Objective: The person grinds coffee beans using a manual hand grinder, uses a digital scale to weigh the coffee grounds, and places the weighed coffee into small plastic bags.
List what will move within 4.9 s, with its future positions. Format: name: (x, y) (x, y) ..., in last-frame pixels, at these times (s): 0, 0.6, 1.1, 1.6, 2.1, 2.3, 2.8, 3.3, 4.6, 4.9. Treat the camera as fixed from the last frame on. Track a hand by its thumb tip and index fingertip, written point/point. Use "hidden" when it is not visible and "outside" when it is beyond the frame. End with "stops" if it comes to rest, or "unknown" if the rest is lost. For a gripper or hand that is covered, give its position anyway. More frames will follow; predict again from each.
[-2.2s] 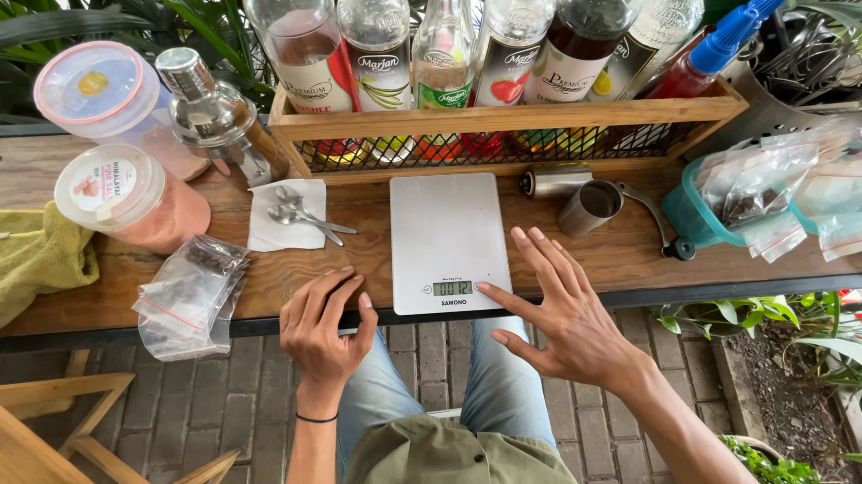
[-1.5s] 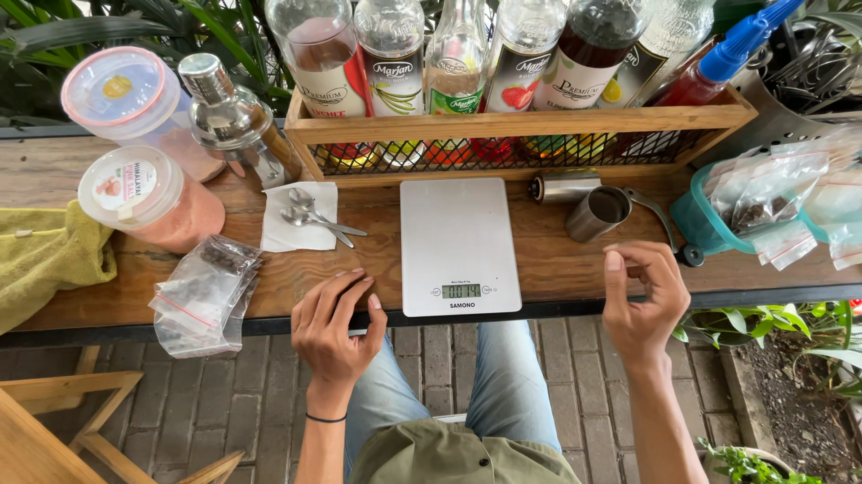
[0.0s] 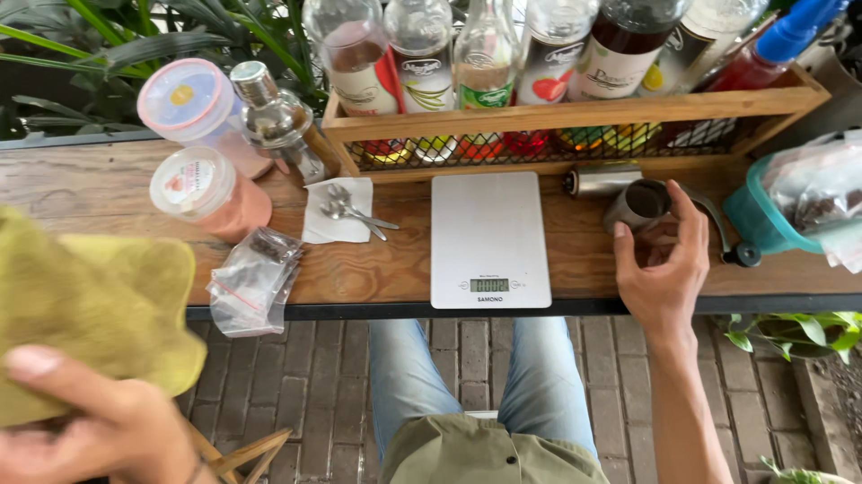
yellow-green cloth: hidden (606, 455) (234, 303) (102, 216) (126, 248) (125, 248) (123, 250) (120, 253) (117, 269) (117, 269)
steel grinder cup: (637, 207) (634, 206) (519, 209) (499, 215) stops
right hand: (625, 227)/(674, 184) (615, 225)/(659, 191) (510, 233)/(535, 187) (546, 265)/(537, 251) (530, 294)/(510, 283) (539, 289)/(518, 277) (526, 303)/(512, 289) (529, 301)/(516, 283) (523, 298)/(511, 288) (531, 298)/(516, 281)

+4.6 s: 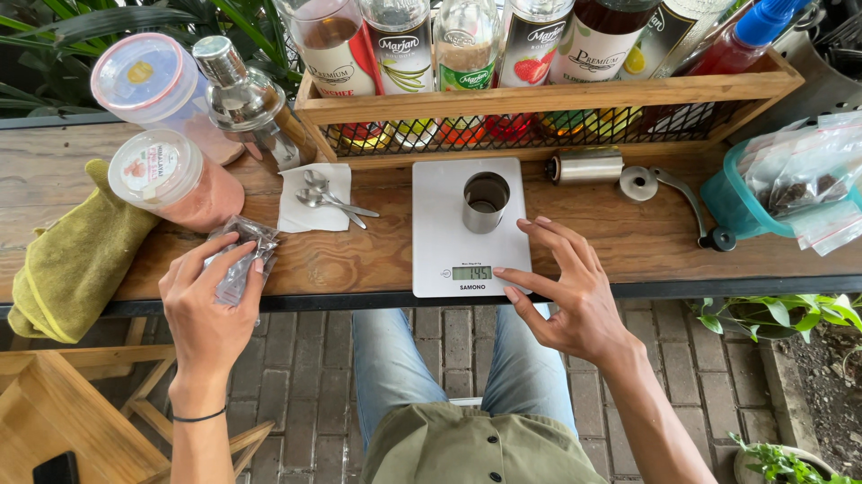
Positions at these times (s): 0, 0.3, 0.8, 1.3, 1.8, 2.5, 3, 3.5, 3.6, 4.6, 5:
small clear zip bag: (242, 258) (241, 260) (225, 259) (280, 262) (310, 270) (295, 265) (341, 310) (445, 396) (456, 384) (466, 353) (467, 349)
left hand: (252, 259)/(252, 247) (235, 254)/(243, 244) (190, 234)/(198, 226) (272, 244)/(280, 233) (324, 281)/(305, 235) (294, 258)/(285, 239) (333, 322)/(338, 277) (435, 377)/(450, 370) (444, 372)/(461, 367) (461, 359)/(467, 348) (462, 361)/(466, 353)
right hand: (508, 286)/(496, 276) (516, 286)/(501, 269) (526, 282)/(518, 261) (530, 285)/(519, 267) (519, 289)/(509, 266) (524, 282)/(516, 260) (512, 297)/(504, 266) (456, 391)/(456, 381) (442, 397)/(452, 391) (467, 371)/(457, 369) (467, 371)/(458, 371)

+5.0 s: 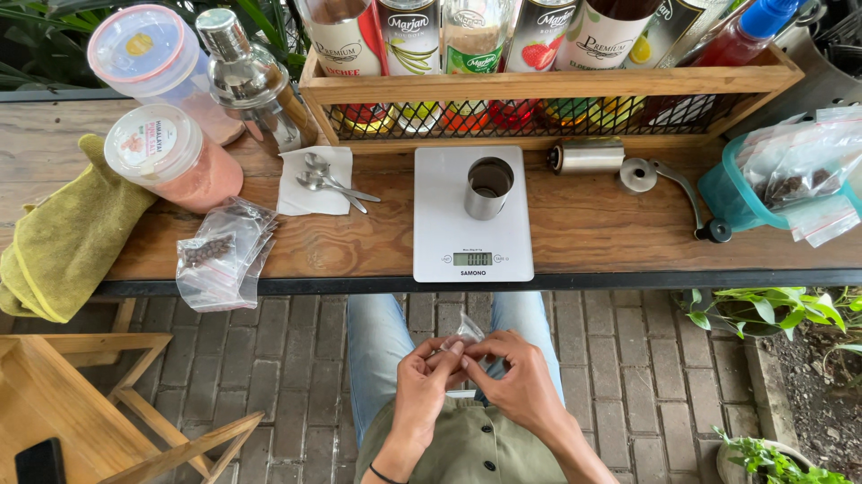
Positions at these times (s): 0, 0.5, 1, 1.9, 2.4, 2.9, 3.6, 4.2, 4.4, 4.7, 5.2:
small clear zip bag: (466, 339) (454, 340) (463, 339) (468, 353) (463, 346) (463, 365) (498, 345) (515, 348) (522, 350) (544, 344) (548, 311)
left hand: (463, 348)/(466, 341) (457, 348)/(459, 346) (464, 352)/(466, 343) (472, 338)/(472, 341) (470, 346)/(469, 351) (467, 362)/(461, 371) (511, 377)/(488, 316) (541, 372)/(514, 318) (548, 363)/(526, 316) (565, 376)/(538, 310) (574, 382)/(550, 265)
right hand: (467, 359)/(459, 358) (458, 365)/(457, 356) (470, 359)/(461, 362) (478, 354)/(468, 337) (472, 353)/(461, 361) (470, 359)/(461, 371) (504, 344)/(495, 343) (519, 338)/(509, 334) (529, 332)/(519, 331) (579, 311)/(557, 292) (557, 281)/(535, 295)

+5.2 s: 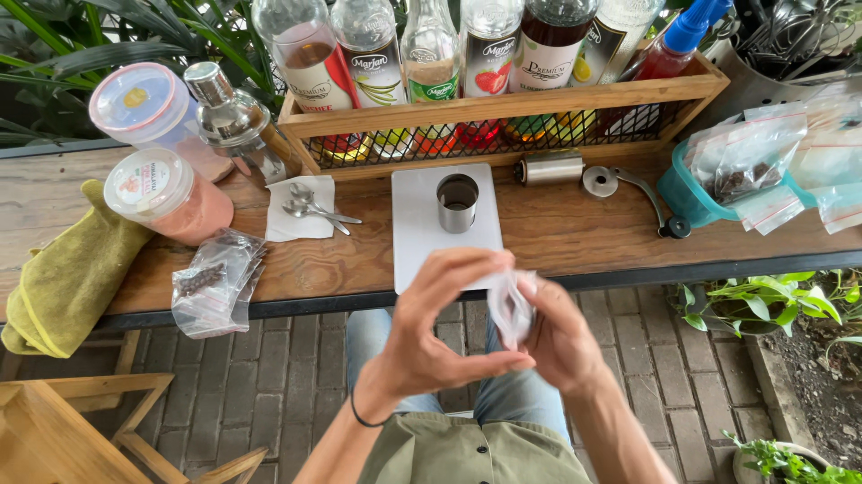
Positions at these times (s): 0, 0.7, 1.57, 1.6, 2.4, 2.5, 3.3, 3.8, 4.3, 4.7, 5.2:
small clear zip bag: (510, 308) (485, 155) (478, 152) (479, 152) (462, 154) (461, 155) (458, 158) (449, 160) stops
left hand: (528, 367)/(497, 261) (457, 153)/(457, 132) (451, 168)/(453, 154) (450, 169)/(451, 155) (446, 184)/(444, 171) (446, 186)/(444, 172) (450, 181)/(456, 176) stops
right hand: (523, 282)/(505, 297) (499, 132)/(492, 144) (477, 141)/(472, 140) (476, 142)/(470, 140) (462, 150)/(461, 148) (460, 152)/(460, 151) (454, 159)/(454, 148) (458, 149)/(455, 139) (452, 146)/(452, 142) stops

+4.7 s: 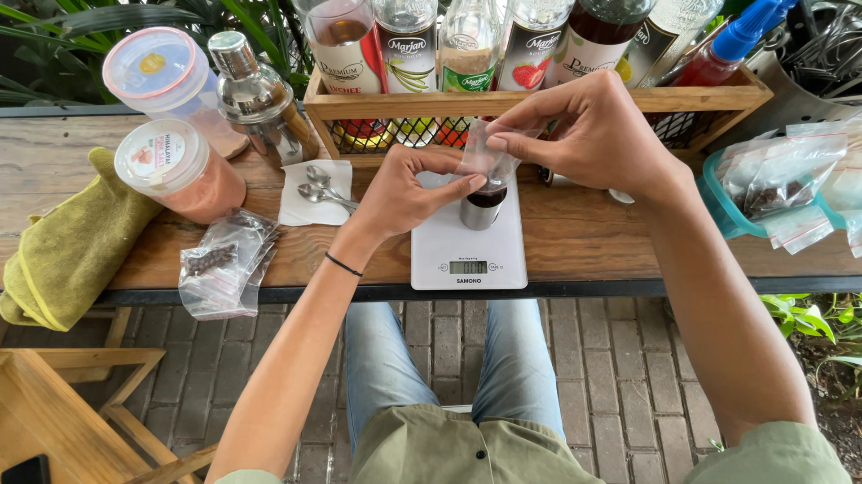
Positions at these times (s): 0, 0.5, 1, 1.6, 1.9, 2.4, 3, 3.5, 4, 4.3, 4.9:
steel grinder cup: (482, 204) (482, 204) (482, 204) (482, 204) (482, 204) (482, 204) (482, 204) (494, 216) (448, 188) (442, 191) (454, 202)
steel grinder body: (560, 179) (560, 179) (560, 179) (560, 179) (560, 179) (560, 179) (560, 179) (560, 179) (560, 179) (560, 179) (589, 180)
small clear zip bag: (490, 153) (489, 153) (485, 151) (493, 146) (478, 132) (332, 219) (322, 211) stops
left hand: (483, 183)/(488, 177) (483, 182)/(488, 175) (465, 176)/(480, 173) (472, 179)/(483, 167) (457, 168)/(474, 158) (325, 243)/(314, 217) (475, 227)/(437, 166) (499, 229)/(506, 187) (466, 184)/(467, 172) (465, 205)/(458, 177) (484, 217)/(468, 192)
right hand: (490, 142)/(490, 136) (488, 142)/(487, 135) (486, 144)/(486, 130) (508, 167)/(502, 154) (513, 158)/(506, 151) (612, 188)/(601, 175) (591, 207)/(579, 199) (591, 208)/(578, 199) (601, 202)/(591, 189) (585, 189)/(588, 150) (556, 197)/(580, 162)

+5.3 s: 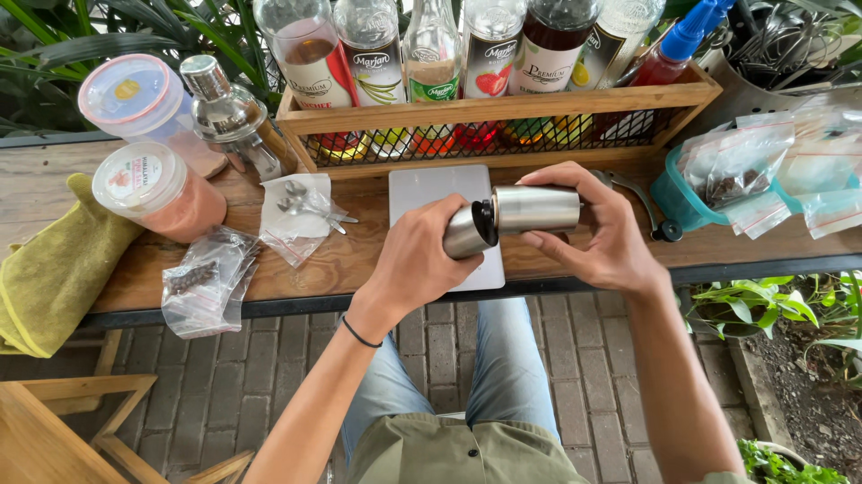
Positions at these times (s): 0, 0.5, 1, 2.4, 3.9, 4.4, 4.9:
steel grinder cup: (466, 231) (468, 267) (477, 275) (516, 279) (521, 331) (469, 195) (492, 200)
steel grinder body: (533, 210) (532, 249) (528, 263) (563, 260) (614, 240) (524, 239) (515, 247)
left hand: (479, 251)/(468, 226) (481, 296)/(475, 276) (485, 305)/(479, 291) (527, 306)/(509, 286) (543, 388)/(533, 372) (464, 228)/(480, 172) (454, 189)/(516, 188)
right hand: (524, 236)/(529, 181) (531, 279)/(506, 228) (527, 298)/(504, 239) (556, 218)/(546, 250) (574, 280)/(574, 260) (478, 256)/(496, 250) (465, 262)/(489, 260)

